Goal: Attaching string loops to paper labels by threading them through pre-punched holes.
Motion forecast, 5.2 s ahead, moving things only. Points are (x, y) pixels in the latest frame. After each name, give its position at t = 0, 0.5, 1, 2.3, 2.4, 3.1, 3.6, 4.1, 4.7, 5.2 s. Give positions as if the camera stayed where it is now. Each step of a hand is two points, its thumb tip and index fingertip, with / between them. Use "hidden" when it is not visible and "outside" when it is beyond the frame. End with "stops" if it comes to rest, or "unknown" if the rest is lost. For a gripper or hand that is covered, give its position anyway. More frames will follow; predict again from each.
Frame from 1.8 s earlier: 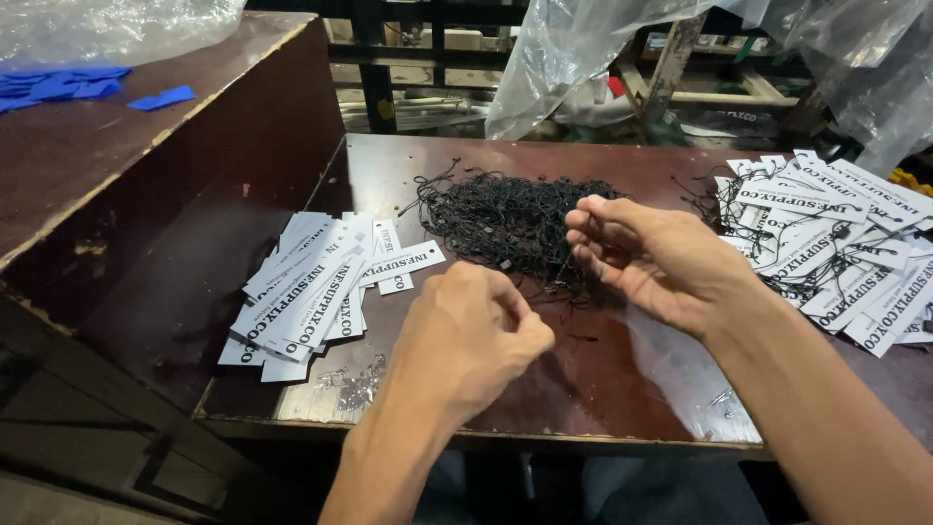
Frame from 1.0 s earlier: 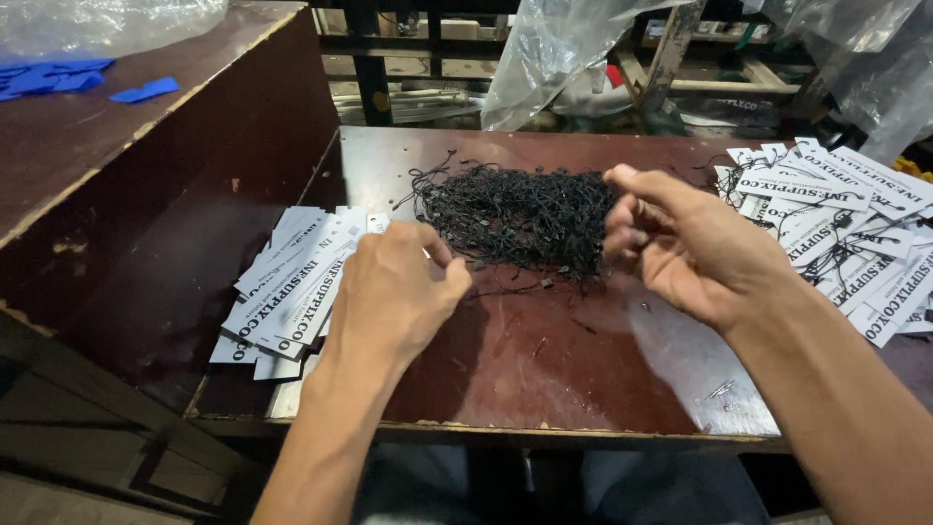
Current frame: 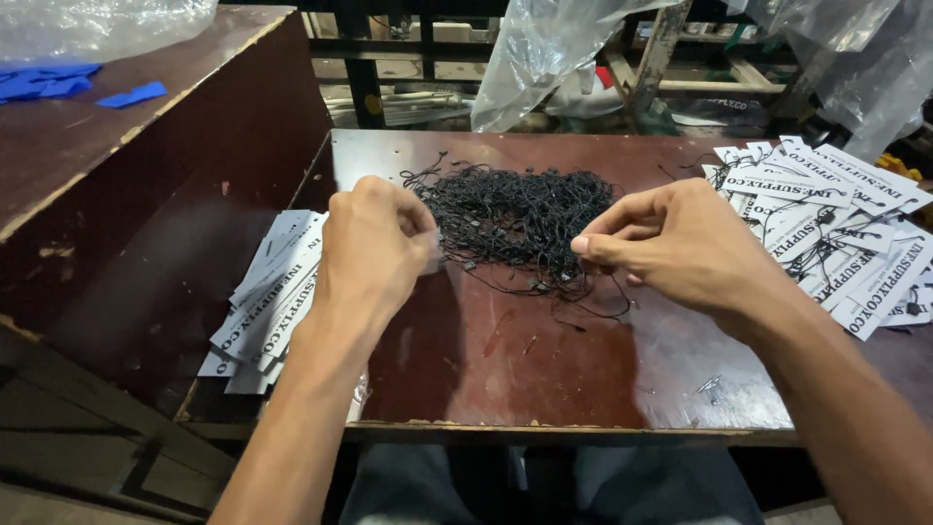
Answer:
white printed paper label: (430, 254) (495, 257) (515, 271) (519, 276) (524, 263) (525, 227) (543, 214) (561, 205) (598, 184) (723, 174)
black string loop: (601, 295) (567, 282) (561, 262) (553, 274) (551, 267) (532, 225) (527, 220) (526, 221) (593, 200) (735, 201)
left hand: (412, 245)/(436, 249) (519, 208)/(525, 197) (518, 230)/(528, 217) (536, 225)/(551, 224) (526, 226)/(539, 242) (473, 236)/(489, 235) (436, 253)/(448, 259) (418, 266)/(426, 268) (452, 296)/(462, 299) (566, 343)/(571, 340)
right hand: (579, 251)/(578, 256) (555, 255)/(549, 262) (550, 239)/(541, 249) (550, 220)/(537, 231) (553, 217)/(542, 229) (586, 206)/(577, 215) (610, 196)/(601, 200) (630, 188)/(620, 194) (654, 192)/(646, 195) (778, 184)/(777, 193)

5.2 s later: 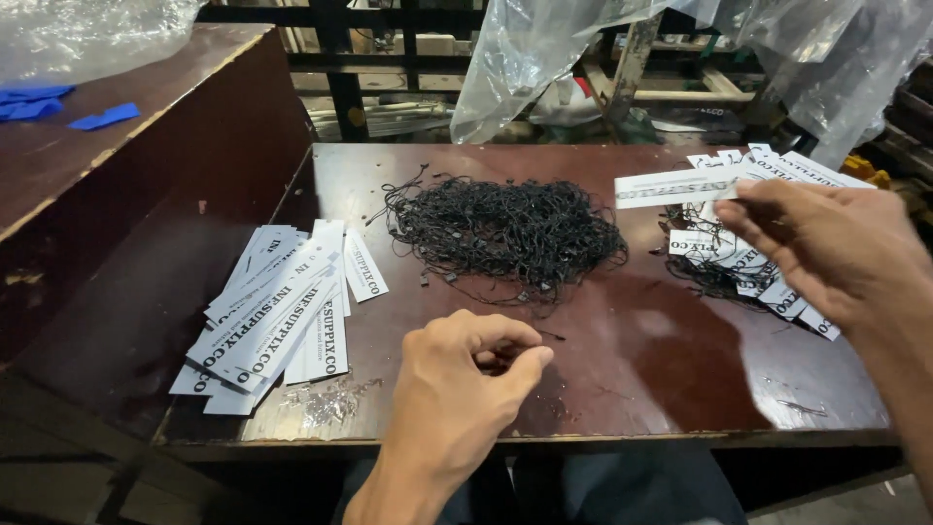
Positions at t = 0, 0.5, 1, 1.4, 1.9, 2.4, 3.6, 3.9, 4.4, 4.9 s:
white printed paper label: (679, 187) (807, 162) (797, 177) stops
black string loop: (706, 209) (824, 188) (808, 205) hidden hidden hidden hidden hidden hidden hidden
black string loop: hidden hidden hidden hidden hidden hidden hidden hidden (501, 248) (495, 268)
left hand: (543, 352)/(548, 348) (535, 354)/(545, 356) (535, 357)/(546, 353) (534, 354)/(544, 353) (531, 355)/(542, 357) (532, 344)/(541, 359) (482, 267)/(485, 247) (489, 243)/(490, 235) (487, 245)/(498, 235) (478, 278)/(487, 255)
right hand: (745, 192)/(745, 200) (862, 170)/(862, 180) (845, 191)/(840, 200) (829, 194)/(838, 206) (815, 184)/(833, 202) (723, 178)/(740, 211) (540, 257)/(530, 235) (545, 262)/(531, 255) (507, 271)/(499, 259) (516, 270)/(505, 257)

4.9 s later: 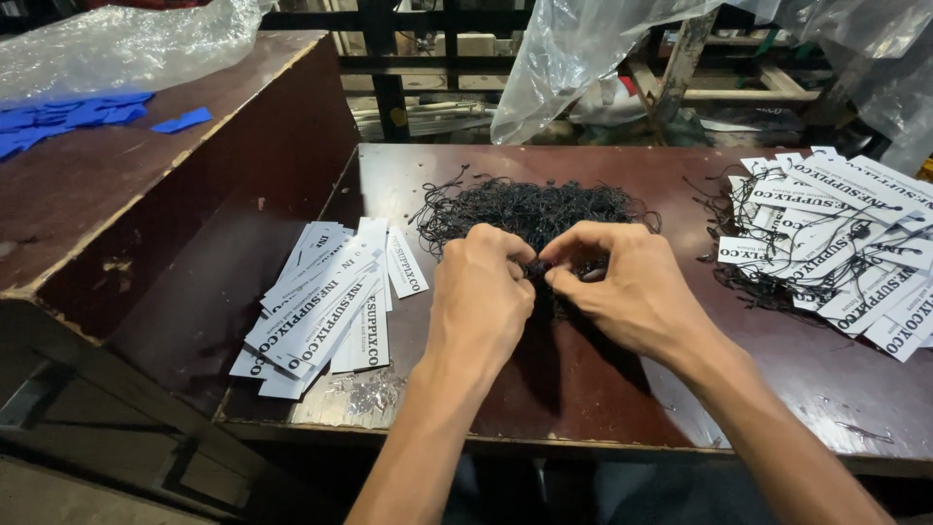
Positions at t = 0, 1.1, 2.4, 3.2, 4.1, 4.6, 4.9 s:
white printed paper label: (331, 305) (331, 305) hidden (354, 265) (430, 263) (516, 272) (543, 269)
black string loop: (535, 270) (512, 296) (522, 275) (637, 277) (562, 305) (554, 307) (570, 300)
left hand: (518, 279)/(527, 257) (511, 266)/(493, 244) (423, 269)/(414, 256) (363, 278)/(340, 249) (461, 242)/(452, 242) (561, 254)/(545, 283) (585, 264)/(559, 285)
right hand: (556, 273)/(545, 259) (511, 322)/(531, 295) (620, 288)/(621, 280) (629, 269)/(632, 251) (564, 298)/(557, 290) (558, 300)/(552, 302) (565, 289)/(553, 292)

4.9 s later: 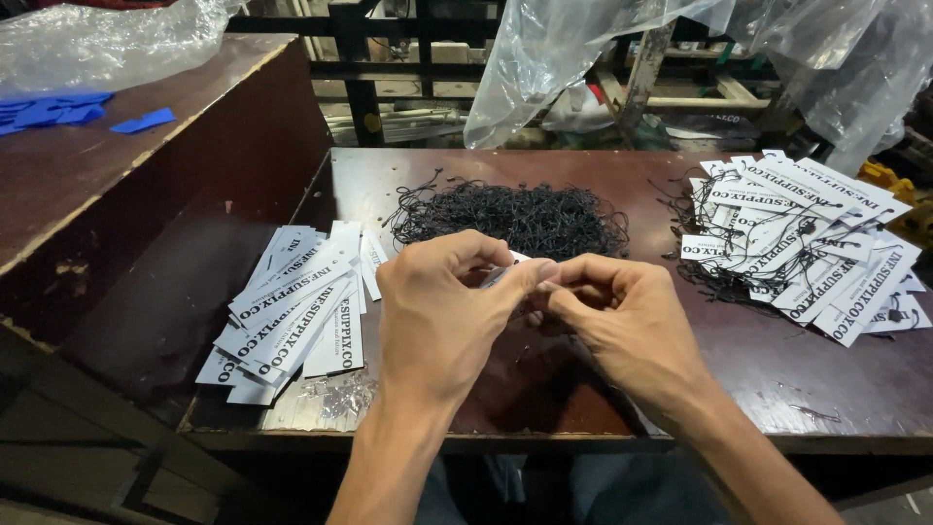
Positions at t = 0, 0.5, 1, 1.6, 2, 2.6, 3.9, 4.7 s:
white printed paper label: (510, 265) (522, 272) (528, 269) (520, 275) (505, 332) (517, 308) (521, 271) (541, 260)
black string loop: (539, 298) (540, 305) (543, 299) (534, 297) (535, 281) (533, 271) (516, 270) (508, 267)
left hand: (551, 261)/(527, 283) (557, 275)/(528, 297) (540, 273)/(542, 294) (543, 283)/(532, 265) (534, 274)/(538, 282) (515, 271)/(522, 295) (450, 298)/(457, 315) (412, 304)/(420, 324)
right hand: (535, 287)/(523, 291) (534, 281)/(517, 286) (535, 275)/(522, 292) (551, 278)/(530, 276) (533, 264)/(520, 291) (541, 255)/(535, 264) (581, 247)/(578, 242) (597, 237)/(594, 235)

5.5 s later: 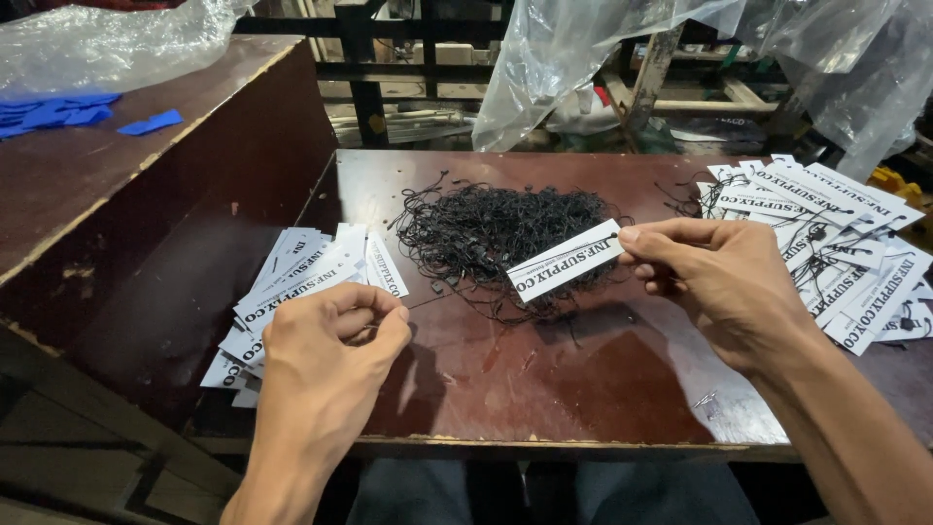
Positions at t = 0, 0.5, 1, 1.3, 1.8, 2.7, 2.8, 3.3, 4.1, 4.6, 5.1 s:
white printed paper label: (567, 260) (596, 234) (681, 203) (759, 167) (824, 185) (854, 193) stops
black string loop: (513, 271) (581, 247) (700, 212) (792, 192) hidden hidden hidden hidden hidden hidden hidden
black string loop: hidden hidden hidden hidden hidden (489, 303) (490, 303) (504, 289) (522, 301) (542, 298) (503, 305)
left hand: (401, 316)/(406, 335) (459, 316)/(463, 317) (549, 320)/(538, 280) (517, 310)/(497, 283) (508, 312)/(492, 284) (477, 298)/(484, 285) (476, 303)/(485, 292) (449, 284)/(459, 277) (459, 302)/(465, 296) (513, 288)/(517, 311) (475, 301)/(491, 310)
right hand: (622, 237)/(621, 236) (659, 218)/(649, 218) (747, 189)/(742, 203) (824, 179)/(826, 193) (866, 195)/(860, 207) (748, 228)/(750, 238) (718, 235)/(720, 242) (556, 291)/(557, 285) (582, 290)/(581, 305) (578, 300)/(584, 291) (520, 305)/(525, 293)

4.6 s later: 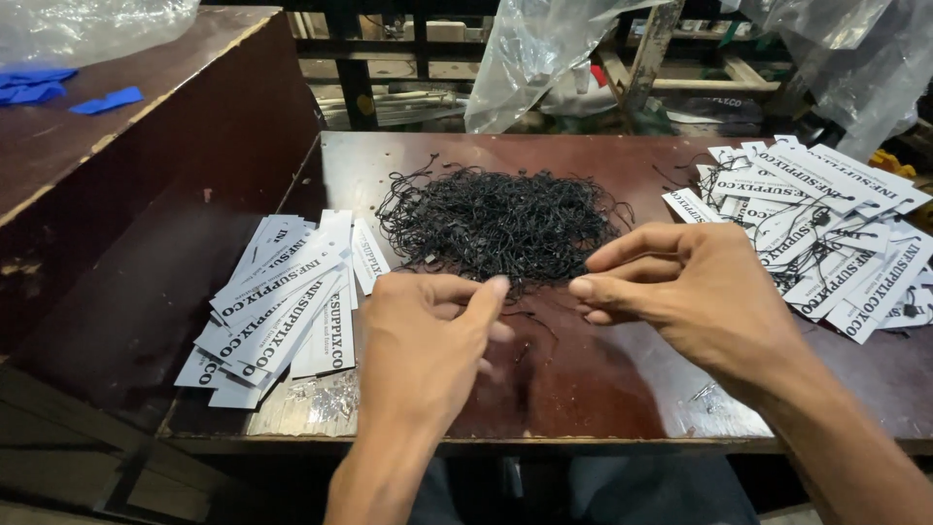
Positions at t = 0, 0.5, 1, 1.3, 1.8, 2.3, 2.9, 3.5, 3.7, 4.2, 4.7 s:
black string loop: (536, 289) (495, 297) (429, 279) (385, 273) (351, 270) (351, 283) (301, 269) hidden hidden hidden hidden
left hand: (506, 278)/(511, 303) (465, 294)/(483, 303) (382, 269)/(401, 280) (322, 259)/(343, 270) (283, 269)/(301, 271) (309, 290)/(319, 292) (306, 239)/(311, 249) (442, 263)/(437, 249) (452, 292)/(449, 268) (448, 286)/(446, 272) (379, 247)/(390, 213)
right hand: (575, 291)/(581, 281) (514, 296)/(519, 283) (494, 284)/(511, 211) (504, 281)/(532, 209) (537, 233)/(539, 234) (596, 214)/(589, 207) (551, 214)/(550, 215) (500, 264)/(490, 248) (492, 254)/(490, 251) (533, 210)/(527, 205) (535, 242)/(531, 224)

